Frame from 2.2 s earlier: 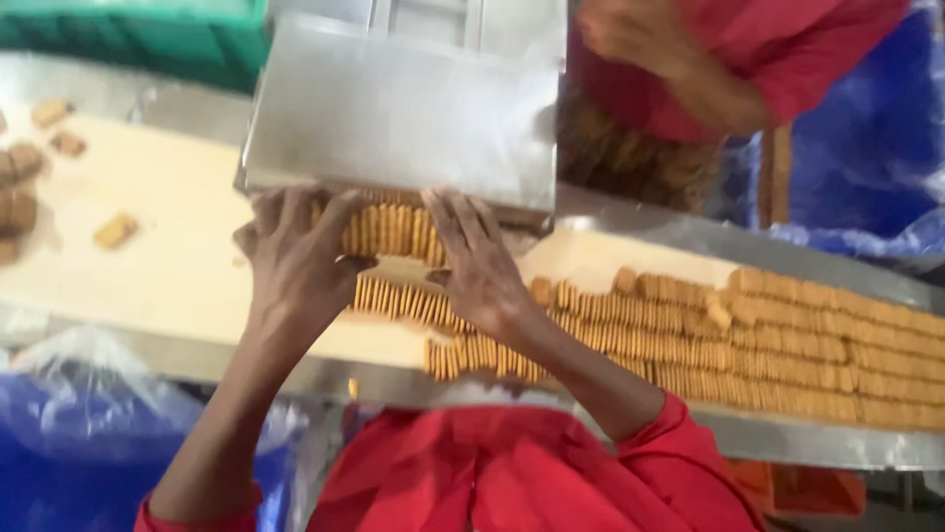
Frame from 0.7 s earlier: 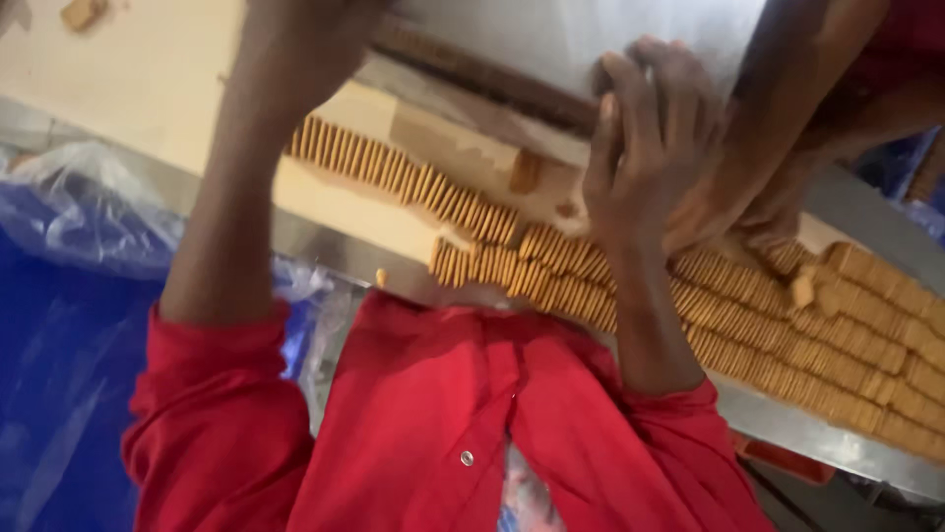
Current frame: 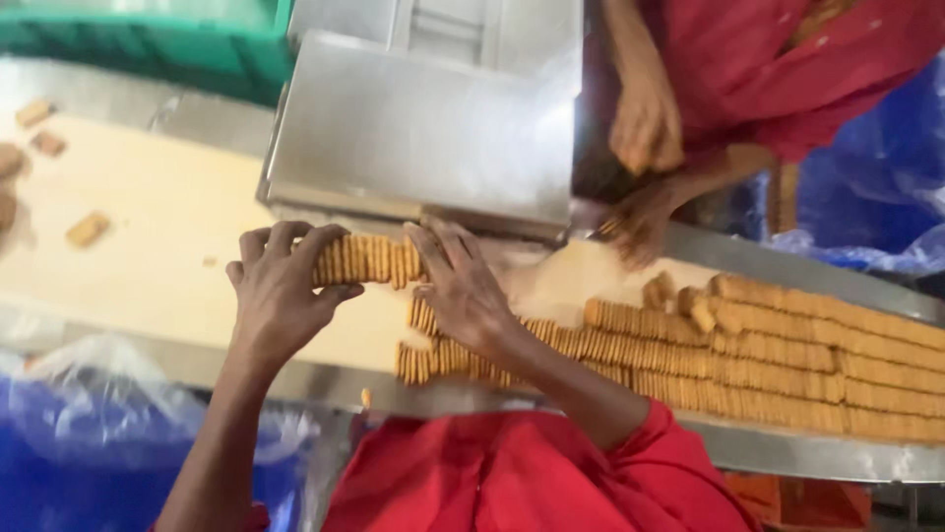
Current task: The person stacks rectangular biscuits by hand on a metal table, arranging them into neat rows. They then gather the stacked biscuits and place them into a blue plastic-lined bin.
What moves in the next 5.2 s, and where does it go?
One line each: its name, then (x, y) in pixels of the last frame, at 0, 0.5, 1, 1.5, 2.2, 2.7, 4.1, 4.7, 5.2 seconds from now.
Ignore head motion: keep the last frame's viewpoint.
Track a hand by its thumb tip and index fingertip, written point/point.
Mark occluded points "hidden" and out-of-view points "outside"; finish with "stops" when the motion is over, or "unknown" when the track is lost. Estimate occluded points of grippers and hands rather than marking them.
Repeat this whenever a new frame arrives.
stack of biscuits: (362, 260) (397, 61) (486, 10) hidden hidden hidden hidden hidden hidden
stack of biscuits: (450, 361) (450, 361) (450, 361) (450, 361) (434, 366) (433, 365) (503, 100) (474, 133) (483, 125)
left hand: (357, 290)/(343, 235) (410, 100)/(387, 46) (472, 66)/(469, 17) (409, 296)/(401, 256) (389, 383)/(394, 339) (416, 389)/(408, 344) (429, 186)/(453, 146) (274, 311)/(292, 280) (305, 309)/(317, 272)
right hand: (414, 293)/(411, 232) (436, 80)/(445, 30) (515, 1)/outside (545, 323)/(551, 302) (467, 390)/(471, 347) (466, 392)/(457, 348) (490, 154)/(493, 89) (487, 156)/(500, 108) (476, 161)/(499, 99)

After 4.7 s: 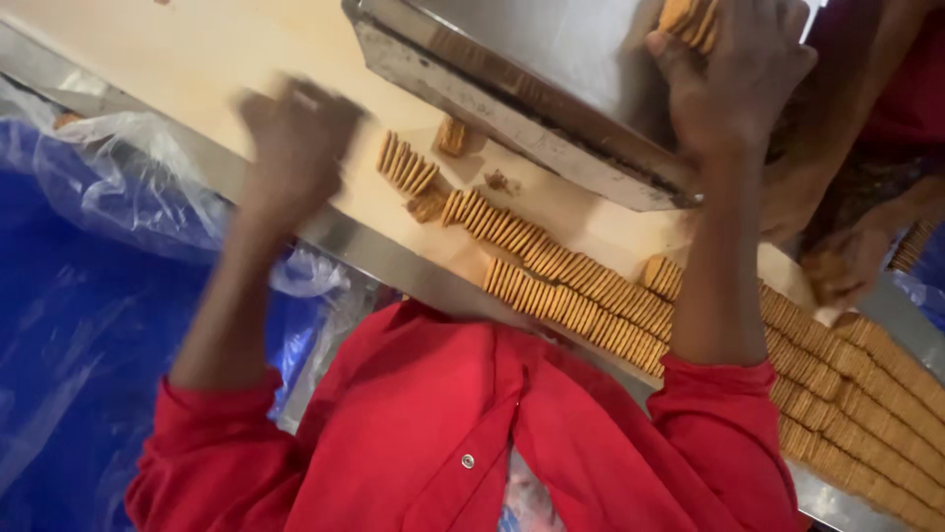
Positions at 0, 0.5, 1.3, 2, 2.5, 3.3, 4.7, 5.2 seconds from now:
stack of biscuits: (688, 21) (681, 6) outside outside hidden hidden hidden hidden
stack of biscuits: (543, 300) (543, 300) (543, 300) (543, 300) (543, 300) (502, 291) outside hidden
left hand: (332, 152)/(359, 120) (364, 156)/(388, 118) outside outside unknown
right hand: (657, 47)/outside (639, 48)/outside outside (737, 11)/outside (644, 155)/(664, 116) (517, 316)/(532, 271) outside (636, 151)/(656, 108)

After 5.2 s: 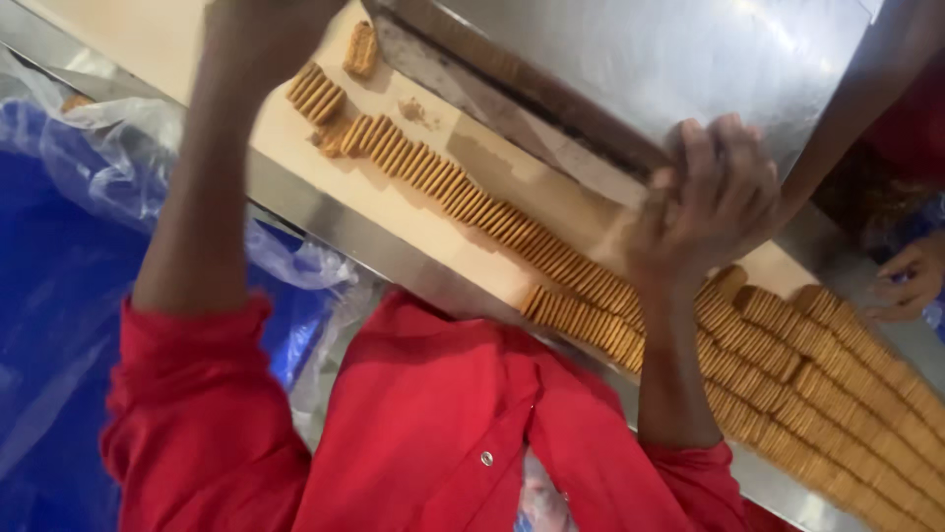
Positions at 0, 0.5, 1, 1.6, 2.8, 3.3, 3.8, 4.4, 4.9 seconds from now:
stack of biscuits: (396, 154) (381, 141) (369, 121) (352, 128) outside hidden hidden hidden hidden
stack of biscuits: hidden hidden hidden hidden (532, 316) (532, 316) (532, 316) (516, 309) (577, 252)
left hand: outside (313, 150)/(332, 91) (311, 142)/(318, 87) (330, 155)/(324, 106) outside (383, 94)/(369, 57) (372, 191)/(393, 158) (452, 294)/(485, 252) (519, 247)/(551, 184)
right hand: (668, 172)/(691, 127) (422, 217)/(440, 155) (430, 166)/(424, 109) (370, 165)/(378, 95) outside (706, 171)/(707, 137) unknown

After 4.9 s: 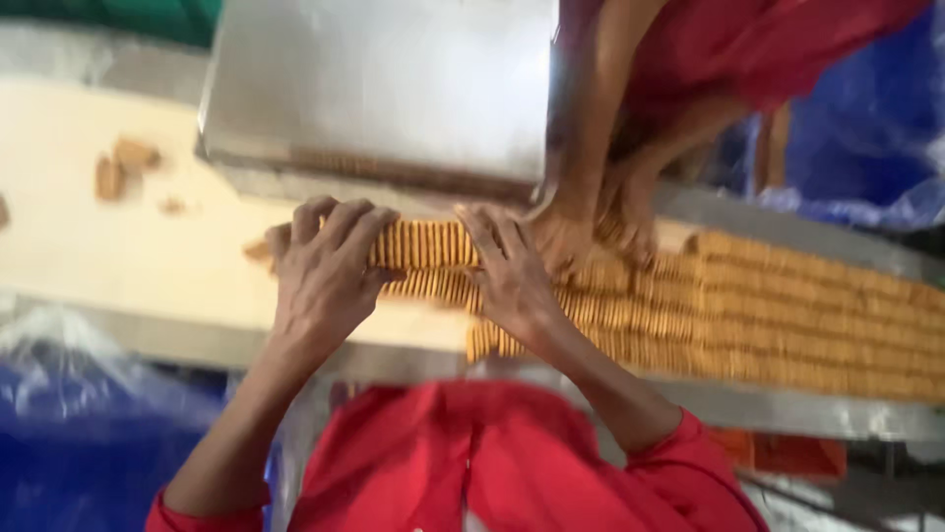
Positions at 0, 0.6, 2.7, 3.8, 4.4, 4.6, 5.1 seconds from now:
stack of biscuits: (419, 244) outside hidden hidden hidden hidden hidden
stack of biscuits: (352, 262) (352, 262) (352, 262) (236, 254) (338, 2) (341, 7) outside
left hand: (395, 275)/(390, 215) (360, 34)/outside unknown
right hand: (459, 276)/(460, 214) outside (510, 111)/(503, 98) (327, 266)/(308, 201) (401, 24)/outside (372, 4)/outside (448, 145)/(453, 109)

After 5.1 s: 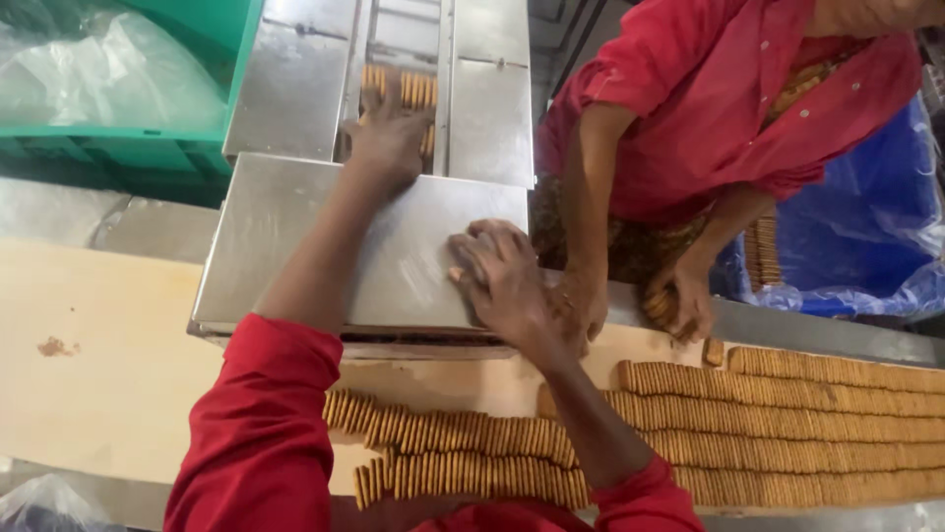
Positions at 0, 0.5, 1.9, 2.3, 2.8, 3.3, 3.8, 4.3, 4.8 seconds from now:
stack of biscuits: (425, 474) (425, 474) (436, 276) (349, 148) (408, 49) hidden hidden hidden hidden
stack of biscuits: (381, 424) (381, 424) (381, 424) (381, 424) (381, 424) (381, 424) (285, 408) (421, 246) (352, 122)
left hand: (418, 144)/(431, 106) (315, 389)/(298, 363) (411, 298)/(426, 240) (364, 186)/(341, 130) (449, 110)/(444, 58) (224, 344)/(163, 291) (263, 444)/(246, 391) (401, 275)/(409, 216) (364, 159)/(349, 101)
right hand: (454, 259)/(457, 225) (504, 367)/(507, 340) (466, 319)/(450, 240) (410, 152)/(412, 105) (464, 126)/(464, 86) (395, 424)/(398, 371) (326, 430)/(323, 367) (456, 292)/(437, 225) (381, 136)/(379, 93)

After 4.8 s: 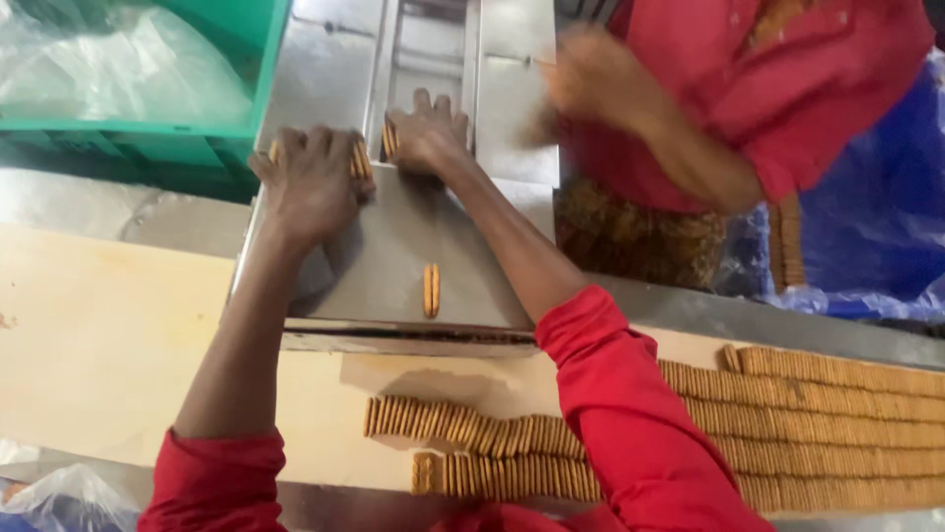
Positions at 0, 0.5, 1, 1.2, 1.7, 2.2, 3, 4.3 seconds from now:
stack of biscuits: (359, 158) (396, 100) hidden hidden hidden hidden hidden hidden
pair of biscuits: (431, 290) (431, 290) (416, 372) (356, 451) hidden hidden hidden hidden
stack of biscuits: (480, 476) (480, 476) (480, 476) (480, 476) (478, 469) (453, 475) (382, 174) hidden
stack of biscuits: (425, 421) (425, 421) (425, 421) (425, 421) (425, 421) (425, 421) (425, 421) (328, 415)
left hand: (372, 190)/(357, 136) (459, 117)/(457, 95) (405, 397)/(418, 363) (371, 458)/(387, 426) (400, 485)/(416, 447) (414, 512)/(422, 446) (398, 215)/(385, 161) (298, 400)/(292, 368)
right hand: (393, 159)/(390, 115) (491, 244)/(494, 208) unknown

